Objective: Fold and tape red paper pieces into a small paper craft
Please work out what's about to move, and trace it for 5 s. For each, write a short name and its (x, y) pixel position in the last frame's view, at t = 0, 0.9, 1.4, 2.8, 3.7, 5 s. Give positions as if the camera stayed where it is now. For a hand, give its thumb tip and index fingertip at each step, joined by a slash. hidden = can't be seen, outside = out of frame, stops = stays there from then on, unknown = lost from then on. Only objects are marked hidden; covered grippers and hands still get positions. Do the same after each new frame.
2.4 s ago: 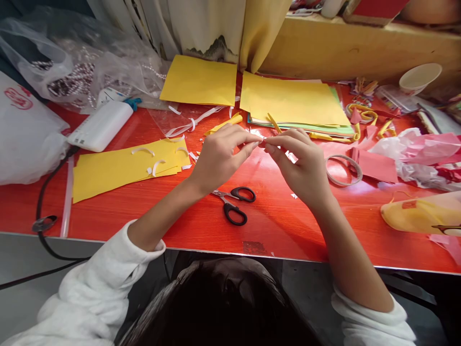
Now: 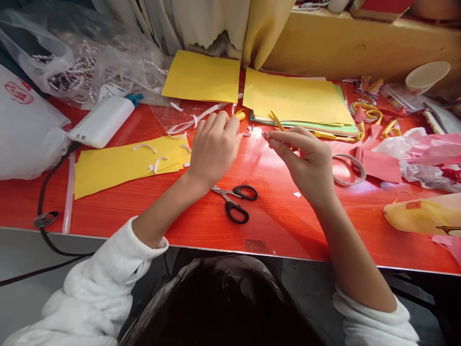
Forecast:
folded red paper blade: (268, 138) (277, 131) (281, 129) (295, 105) (295, 110) (280, 101)
left hand: (242, 133)/(242, 132) (256, 142)/(263, 132) (268, 145)/(273, 125) (270, 152)/(275, 144) stops
right hand: (275, 143)/(263, 139) (289, 131)/(278, 126) (278, 132)/(265, 136) (286, 133)/(274, 137) (284, 133)/(271, 138) (273, 143)/(265, 130)

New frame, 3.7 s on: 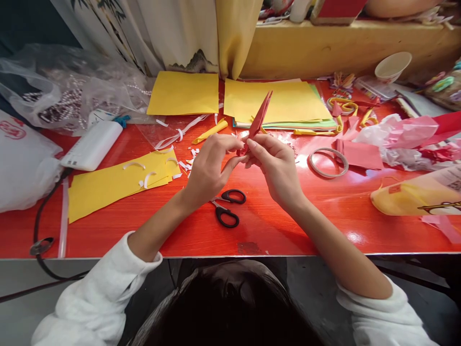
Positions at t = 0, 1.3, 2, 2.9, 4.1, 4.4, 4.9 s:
folded red paper blade: (259, 118) (243, 112) (247, 117) (228, 116) stops
left hand: (241, 158)/(245, 148) (243, 157)/(245, 151) (236, 147)/(239, 136) (241, 140)/(236, 149) (239, 151)/(246, 153) (239, 149)/(246, 153) (240, 141)/(240, 148)
right hand: (251, 140)/(244, 145) (245, 149)/(236, 138) (245, 151)/(238, 145) (240, 150)/(239, 157) (244, 143)/(247, 153) stops

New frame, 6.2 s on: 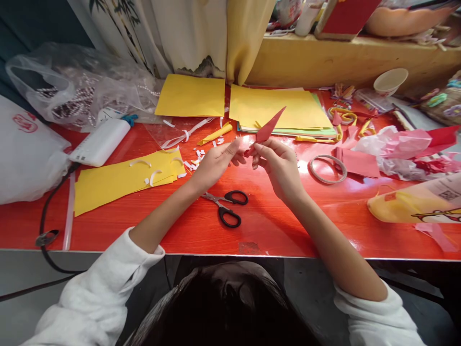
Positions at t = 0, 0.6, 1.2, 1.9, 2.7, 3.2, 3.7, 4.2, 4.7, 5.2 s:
folded red paper blade: (267, 130) (255, 124) (230, 140) (228, 141) (226, 144) (225, 146) (231, 140) (228, 140) (233, 156) (235, 163)
left hand: (244, 141)/(249, 156) (251, 151)/(247, 164) (244, 144)/(239, 152) (231, 131)/(230, 144) (234, 134)/(224, 146) (232, 128)/(225, 147) (231, 129)/(235, 144) (242, 143)/(234, 150) (237, 138)/(232, 152) (239, 142)/(232, 156)
right hand: (256, 146)/(253, 152) (249, 149)/(245, 153) (233, 167)/(232, 163) (237, 166)/(234, 160) (232, 170)/(234, 171) (233, 167)/(234, 162) (235, 164)/(238, 164) (233, 167)/(234, 164) (233, 167)/(233, 162) (235, 166)/(236, 176)

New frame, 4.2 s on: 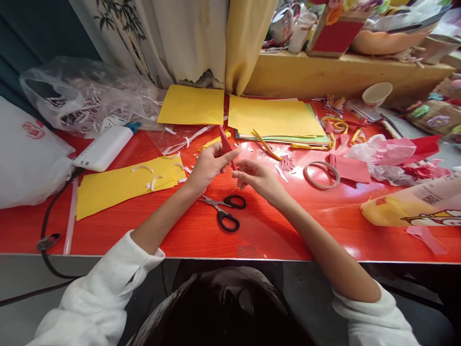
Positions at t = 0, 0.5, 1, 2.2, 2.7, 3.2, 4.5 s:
folded red paper blade: (227, 147) (232, 162) (233, 169) (356, 146) hidden hidden hidden
left hand: (241, 150)/(232, 157) (236, 145)/(231, 159) (237, 149)/(231, 162) (218, 136)/(221, 144) (221, 138)/(223, 146) (231, 145)/(233, 151) (238, 154)/(239, 147)
right hand: (232, 172)/(232, 170) (232, 172)/(232, 168) (234, 171)/(235, 181) (359, 134)/(349, 138) (355, 149)/(355, 140) unknown

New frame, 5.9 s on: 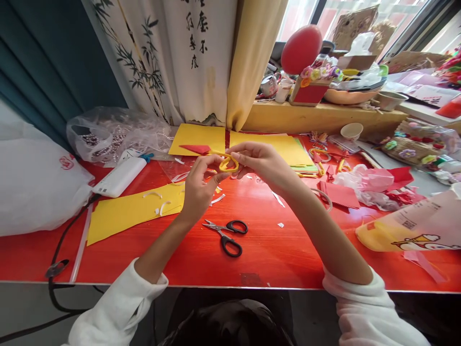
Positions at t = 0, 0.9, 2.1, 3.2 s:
red paper dagger with yellow ring handle: (210, 152) (206, 156) (252, 119) (235, 144)
left hand: (228, 172)/(225, 162) (219, 173)/(230, 162) (233, 189)/(232, 188) (215, 160)/(222, 158)
right hand: (230, 153)/(227, 155) (227, 167)/(219, 168) (246, 141)/(239, 142) (231, 170)/(217, 153)

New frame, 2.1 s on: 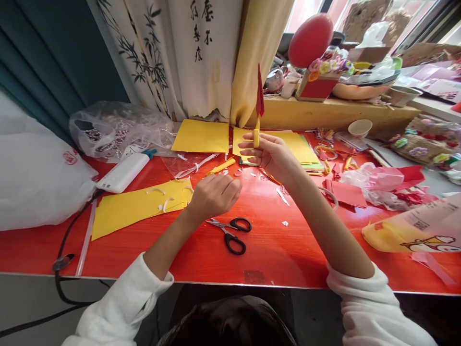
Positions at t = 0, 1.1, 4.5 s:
red paper dagger with yellow ring handle: (259, 113) (241, 140) hidden
left hand: (238, 186)/(237, 185) (220, 156)/(226, 154) (247, 197)/(247, 196)
right hand: (252, 137)/(244, 138) (236, 167)/(221, 149) (377, 135)/(385, 137)

